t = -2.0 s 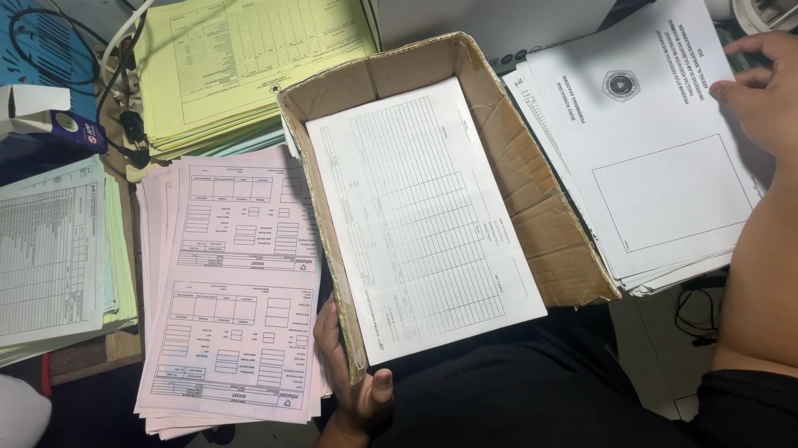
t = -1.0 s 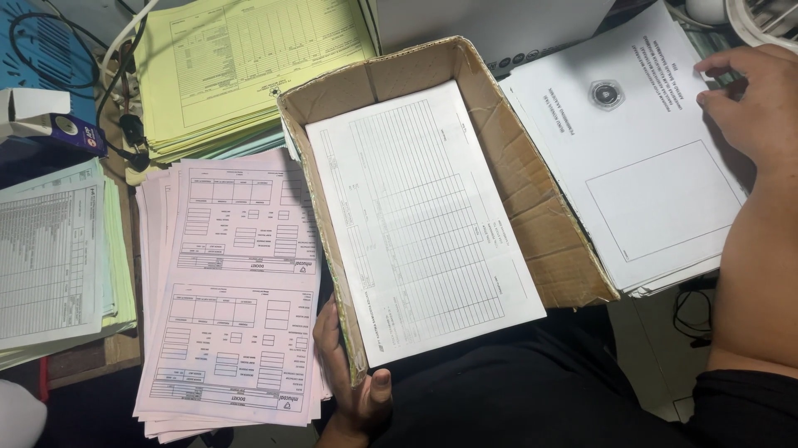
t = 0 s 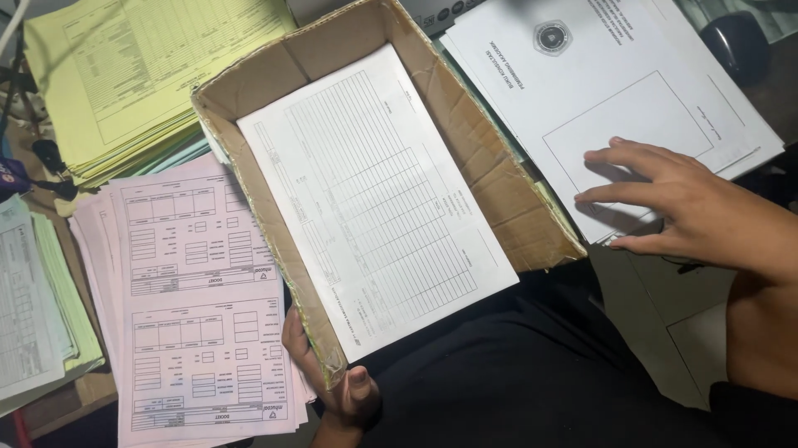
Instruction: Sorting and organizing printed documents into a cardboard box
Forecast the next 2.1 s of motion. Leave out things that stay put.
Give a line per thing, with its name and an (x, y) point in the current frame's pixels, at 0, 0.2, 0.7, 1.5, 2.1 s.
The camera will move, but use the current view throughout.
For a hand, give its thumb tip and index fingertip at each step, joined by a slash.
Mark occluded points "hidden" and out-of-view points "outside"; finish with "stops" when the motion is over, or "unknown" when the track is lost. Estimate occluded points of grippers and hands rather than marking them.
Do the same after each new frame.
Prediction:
right hand: (617, 249)/(579, 205) (612, 245)/(572, 227) (611, 238)/(584, 231) (618, 238)/(590, 230) (627, 228)/(596, 225)

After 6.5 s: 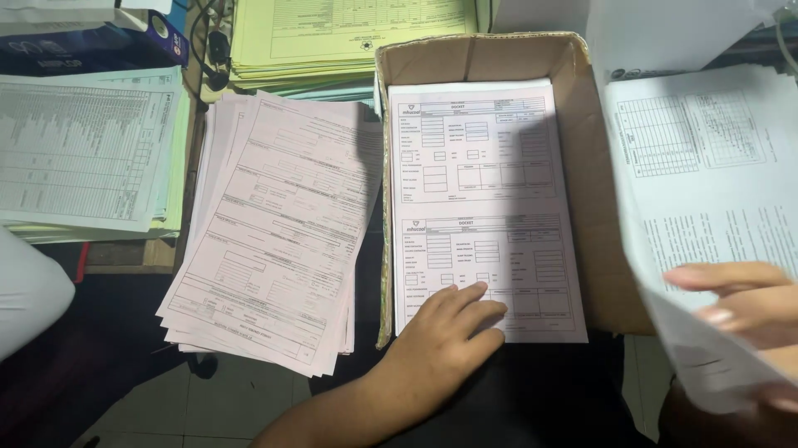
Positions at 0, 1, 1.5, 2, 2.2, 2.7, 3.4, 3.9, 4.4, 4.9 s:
white cover sheet with emblem: (680, 311) (496, 229) (487, 223) (480, 202) (482, 208) stops
pink docket form: (481, 209) (408, 228) (408, 228) hidden hidden hidden hidden hidden hidden hidden
left hand: (482, 333)/(490, 337) (458, 307)/(432, 359) (460, 433)/(436, 427) (346, 408)/(371, 408) (350, 348)/(367, 319) (397, 328)/(376, 240) (356, 300)/(327, 242) (360, 284)/(342, 239) (354, 271)/(337, 234) (355, 268)/(338, 233)
right hand: (787, 393)/(734, 370) (510, 388)/(497, 356) (513, 358)/(492, 340) (503, 336)/(477, 283) (588, 341)/(605, 272) (696, 212)/(695, 154) (635, 229)/(674, 175) (648, 237)/(670, 186) (653, 106)/(670, 94) (604, 112)/(641, 108)

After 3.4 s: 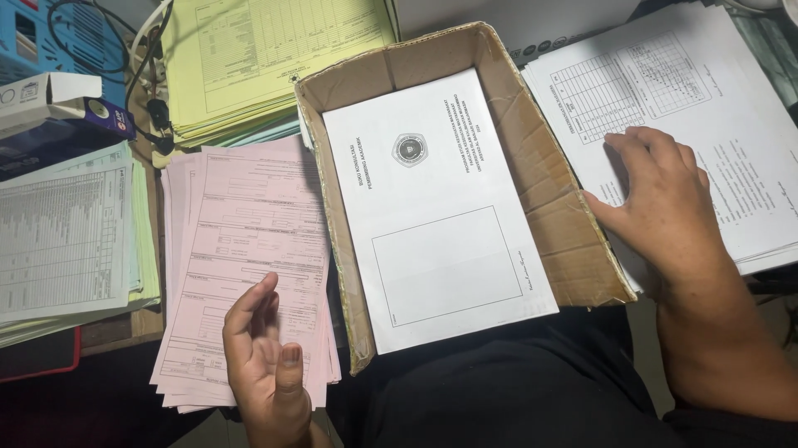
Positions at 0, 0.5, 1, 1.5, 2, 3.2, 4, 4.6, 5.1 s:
white sheet with chart and text: (667, 143) (667, 143) (667, 143) (675, 150) (672, 148) (672, 149) (672, 151) (669, 152) (646, 161)
left hand: (292, 344)/(262, 290) (304, 323)/(281, 282) (310, 307)/(287, 274) (311, 303)/(289, 272) (309, 304)/(288, 273) (308, 303)/(288, 272) (308, 302)/(288, 272) (309, 301)/(288, 272) (320, 308)/(292, 279)
right hand: (584, 201)/(608, 139) (593, 209)/(606, 152) (571, 76)/(586, 60) (532, 90)/(566, 79) (557, 81)/(565, 77) (575, 66)/(573, 28) (563, 72)/(578, 28) (578, 42)/(581, 18) (583, 44)/(578, 18)

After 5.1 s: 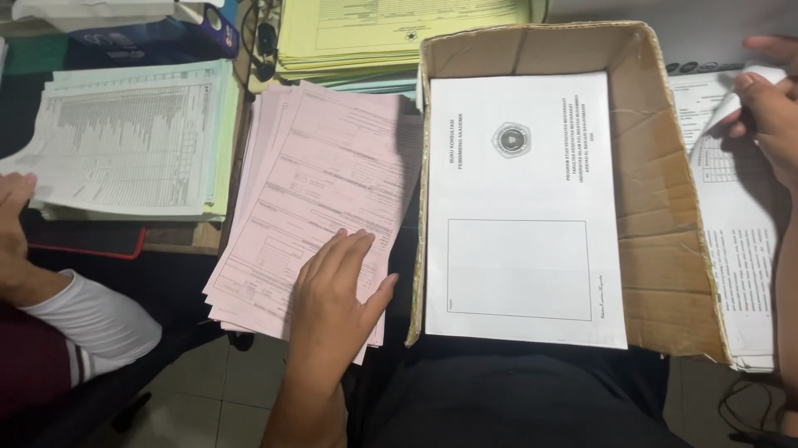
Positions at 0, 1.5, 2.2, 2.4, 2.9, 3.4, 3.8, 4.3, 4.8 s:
pink sectioned form: (318, 212) (281, 153) (526, 232) (513, 214) (517, 219) (518, 235) (543, 231) (453, 120) (453, 120)
white sheet with chart and text: (752, 218) (734, 214) (748, 221) (747, 225) (761, 222) (770, 171) (769, 177) (581, 237) (559, 260)
left hand: (392, 276)/(372, 239) (339, 250)/(343, 257) (464, 299)/(441, 307) (431, 238)/(434, 264) (457, 264)/(440, 246) (452, 234)/(438, 220) (512, 297)/(487, 253) (528, 316)/(547, 300) (459, 257)/(506, 257)
right hand: (743, 75)/(747, 45) (704, 99)/(700, 91) (699, 102)/(699, 98) (700, 105)/(699, 102) (770, 78)/(789, 96) outside outside (563, 424)/(514, 316) (714, 399)/(653, 345)

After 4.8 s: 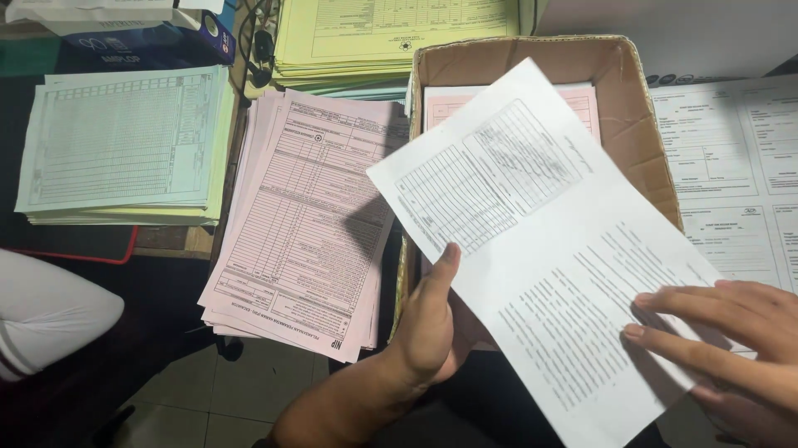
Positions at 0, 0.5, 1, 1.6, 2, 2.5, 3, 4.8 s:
white sheet with chart and text: (549, 255) (520, 262) (512, 207) stops
pink checklist form: (312, 221) (312, 221) (312, 221) (312, 221) (312, 221) (312, 221) (312, 221) (299, 209)
white four-panel form: (742, 199) (742, 199) (742, 199) (742, 199) (742, 199) (742, 199) outside hidden
left hand: (454, 249)/(498, 250) outside/(486, 428) (384, 399)/(393, 388) (400, 325)/(407, 229) (489, 346)/(423, 265) (490, 346)/(424, 259) (490, 346)/(430, 255) (362, 231)/(356, 218)
right hand: (693, 382)/(636, 330) (578, 401)/(535, 367) (512, 351)/(490, 315) (689, 272)/(684, 188) (722, 212)/(757, 159) (681, 129)/(704, 97) (652, 116)/(690, 109) unknown

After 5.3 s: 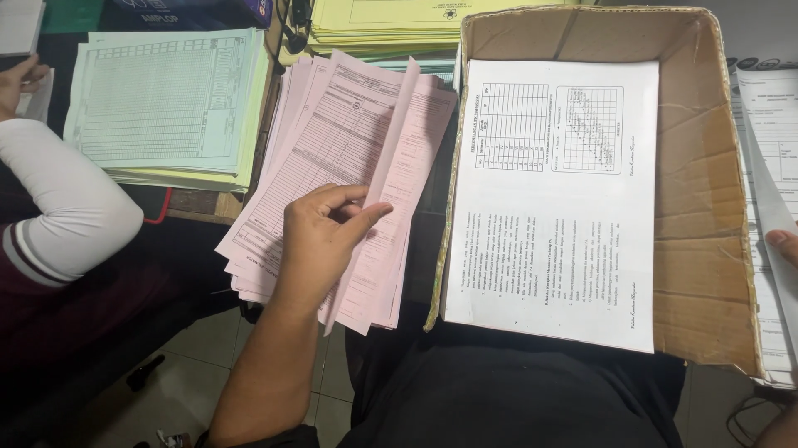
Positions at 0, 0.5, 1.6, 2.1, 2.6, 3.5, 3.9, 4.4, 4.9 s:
pink checklist form: (327, 187) (387, 103) (661, 289) (575, 225) (560, 203) (483, 200) (483, 200) hidden hidden
white four-panel form: hidden hidden outside outside outside (570, 229) (569, 195) (564, 200) (564, 200)
left hand: (386, 209)/(376, 192) (389, 207)/(383, 212) (567, 338)/(548, 330) (471, 228)/(492, 205) (545, 329)/(574, 315) (529, 298)/(534, 226) (515, 400)/(443, 273) (497, 344)/(438, 231) (520, 336)/(456, 254)

